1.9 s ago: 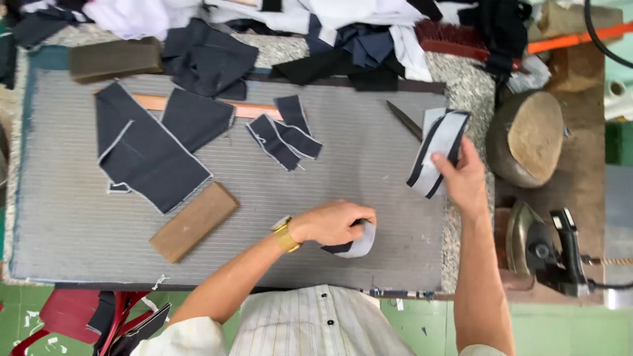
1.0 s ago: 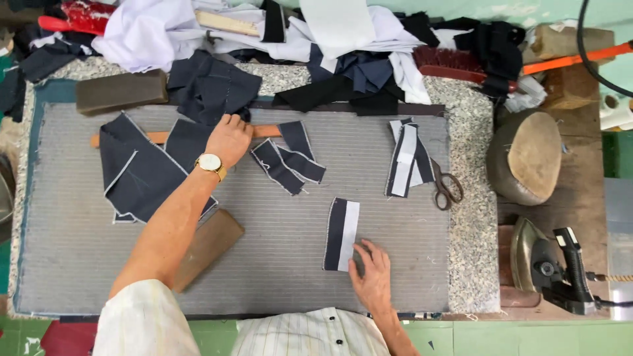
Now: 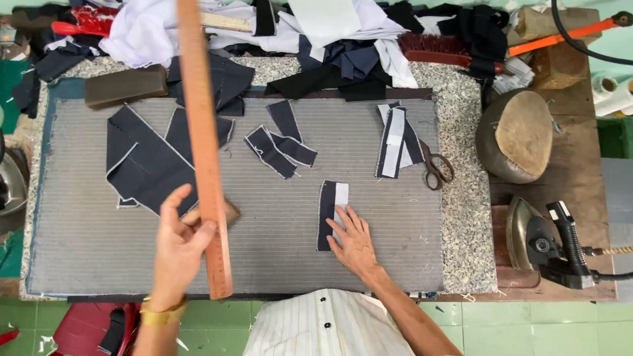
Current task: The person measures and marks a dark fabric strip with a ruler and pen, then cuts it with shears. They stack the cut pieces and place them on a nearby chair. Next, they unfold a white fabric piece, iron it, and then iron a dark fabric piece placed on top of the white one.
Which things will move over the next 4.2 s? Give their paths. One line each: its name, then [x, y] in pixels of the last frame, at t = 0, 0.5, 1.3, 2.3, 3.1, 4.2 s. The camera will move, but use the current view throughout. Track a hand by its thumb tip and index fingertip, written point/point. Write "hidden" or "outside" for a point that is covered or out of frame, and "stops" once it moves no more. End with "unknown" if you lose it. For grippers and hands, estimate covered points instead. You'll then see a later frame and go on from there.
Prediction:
orange wooden ruler: [204, 138] [303, 194] [284, 193] [300, 149] [300, 179] [341, 208]
silver pen: hidden hidden hidden hidden [350, 243] [376, 233]
left hand: [213, 224]/[190, 187] [298, 219]/[297, 218] [302, 217]/[296, 218] [307, 223]/[302, 227] [300, 209]/[298, 209] [337, 239]/[329, 206]
right hand: [328, 236]/[326, 221] [353, 213]/[351, 199] [272, 96]/[271, 100] outside [341, 231]/[334, 221] [363, 223]/[356, 216]

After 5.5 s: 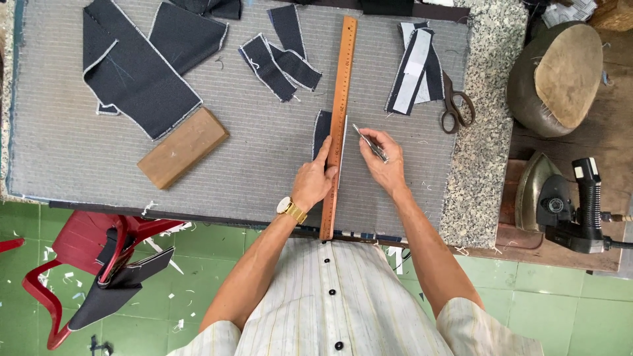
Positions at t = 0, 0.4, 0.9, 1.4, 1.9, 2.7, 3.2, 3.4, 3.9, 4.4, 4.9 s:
silver pen: [371, 144] [371, 141] [371, 139] [367, 134] [365, 132] [364, 132] [353, 202] [360, 164] [361, 148] [359, 155] [352, 197]
right hand: [360, 142]/[359, 131] [360, 140]/[360, 129] [361, 138]/[358, 126] [357, 135]/[353, 124] [356, 133]/[352, 122] [354, 132]/[351, 122] [347, 198]/[342, 190] [347, 160]/[346, 162] [351, 147]/[349, 138] [347, 151]/[345, 153] [344, 192]/[341, 186]

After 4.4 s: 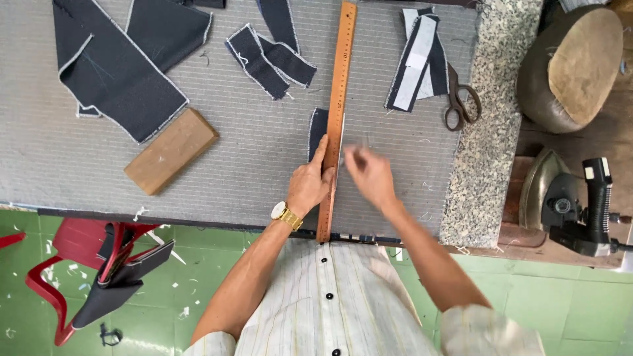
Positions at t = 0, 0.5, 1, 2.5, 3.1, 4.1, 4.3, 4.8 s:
silver pen: [357, 158] [351, 203] [379, 191] stops
right hand: [345, 154]/[343, 156] [342, 199]/[338, 191] [369, 188]/[365, 179] stops

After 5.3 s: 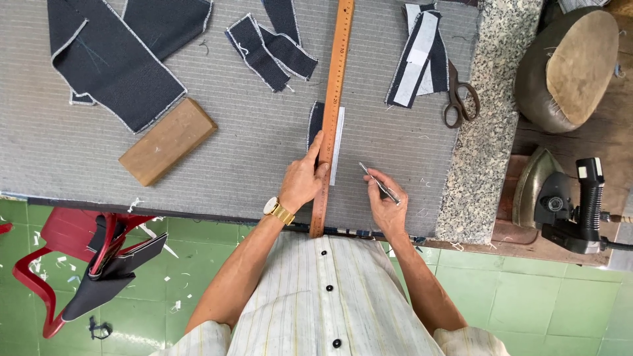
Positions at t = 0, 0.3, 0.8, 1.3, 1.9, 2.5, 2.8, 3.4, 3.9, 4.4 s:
dark fabric strip with white band: [324, 143] [324, 143] [324, 143] [324, 143] [324, 143] [324, 143] [324, 143] [324, 143] [324, 144] [332, 154]
orange wooden ruler: [331, 116] [331, 117] [331, 121] [332, 121] [331, 116] [331, 117] [332, 119] [220, 101] [216, 109] [216, 109]
silver pen: [380, 184] [380, 183] [368, 145] [358, 128] [348, 191] [350, 192] [378, 173] [388, 160] stops
large dark metal shears: [456, 88] [456, 88] [456, 88] [456, 88] [456, 88] [456, 88] [456, 88] [456, 88] [452, 83] [461, 112]
left hand: [325, 168]/[321, 131] [326, 169]/[322, 131] [325, 168]/[322, 132] [326, 169]/[322, 131] [326, 168]/[321, 131] [327, 169]/[322, 131] [325, 168]/[321, 132] [223, 151]/[219, 134] [322, 192]/[322, 180] [347, 195]/[349, 181]
right hand: [370, 180]/[366, 170] [370, 181]/[366, 170] [360, 144]/[358, 135] [351, 130]/[346, 120] [341, 191]/[339, 186] [339, 188]/[335, 180] [370, 179]/[366, 165] [433, 137]/[436, 120] [451, 110]/[450, 97] [464, 132]/[471, 115]

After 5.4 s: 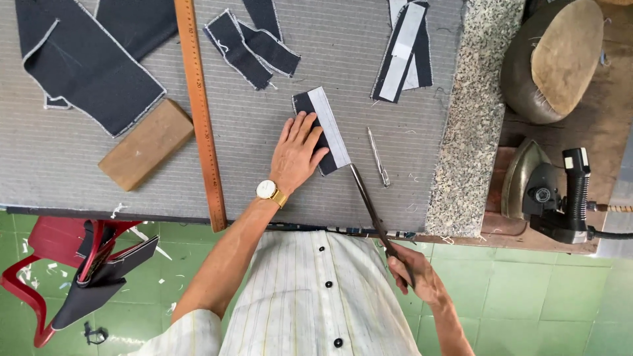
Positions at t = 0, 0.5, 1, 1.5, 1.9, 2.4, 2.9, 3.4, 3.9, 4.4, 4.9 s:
large dark metal shears: [377, 222] [369, 210] [368, 207] [369, 206] [368, 207] [368, 206] [367, 206] [361, 195] [361, 194] [359, 188] [354, 176]
left hand: [328, 147]/[322, 130] [329, 150]/[320, 129] [329, 150]/[320, 129] [328, 150]/[321, 129] [329, 150]/[321, 129] [329, 150]/[321, 129] [329, 150]/[321, 129] [329, 150]/[321, 130] [329, 150]/[321, 129] [317, 139]/[311, 128] [317, 138]/[311, 128]
right hand: [390, 262]/[380, 251] [372, 240]/[369, 225] [372, 239]/[372, 224] [371, 239]/[373, 223] [370, 240]/[373, 223] [368, 238]/[372, 221] [367, 239]/[369, 223] [358, 225]/[365, 211] [361, 223]/[363, 210] [360, 222]/[362, 210] [353, 209]/[357, 199]

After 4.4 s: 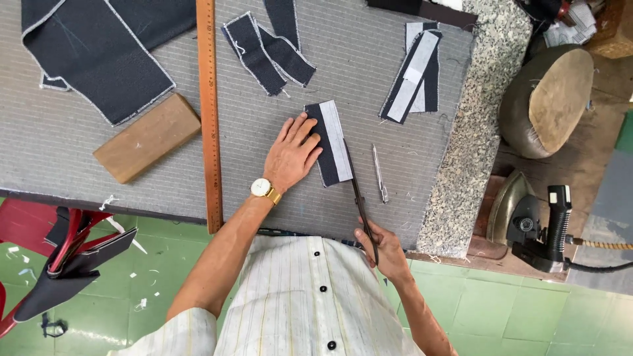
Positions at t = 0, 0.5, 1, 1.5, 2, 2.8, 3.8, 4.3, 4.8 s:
large dark metal shears: [359, 201] [356, 189] [356, 191] [354, 182] [353, 181] [351, 170] [441, 178] [446, 130] [447, 135]
thin dark fabric offcut: hidden hidden hidden hidden hidden hidden [341, 110] [392, 254] hidden
left hand: [324, 148]/[319, 137] [324, 148]/[318, 137] [323, 148]/[318, 137] [324, 148]/[319, 137] [323, 148]/[319, 138] [324, 148]/[319, 137] [350, 138]/[351, 138] [391, 259]/[389, 254] [312, 165]/[297, 167]
right hand: [357, 234]/[359, 222] [352, 221]/[355, 211] [350, 222]/[353, 212] [347, 207]/[349, 200] [348, 208]/[348, 202] [343, 193]/[345, 188] [419, 197]/[429, 196] [429, 149]/[446, 146] [427, 162]/[443, 148]

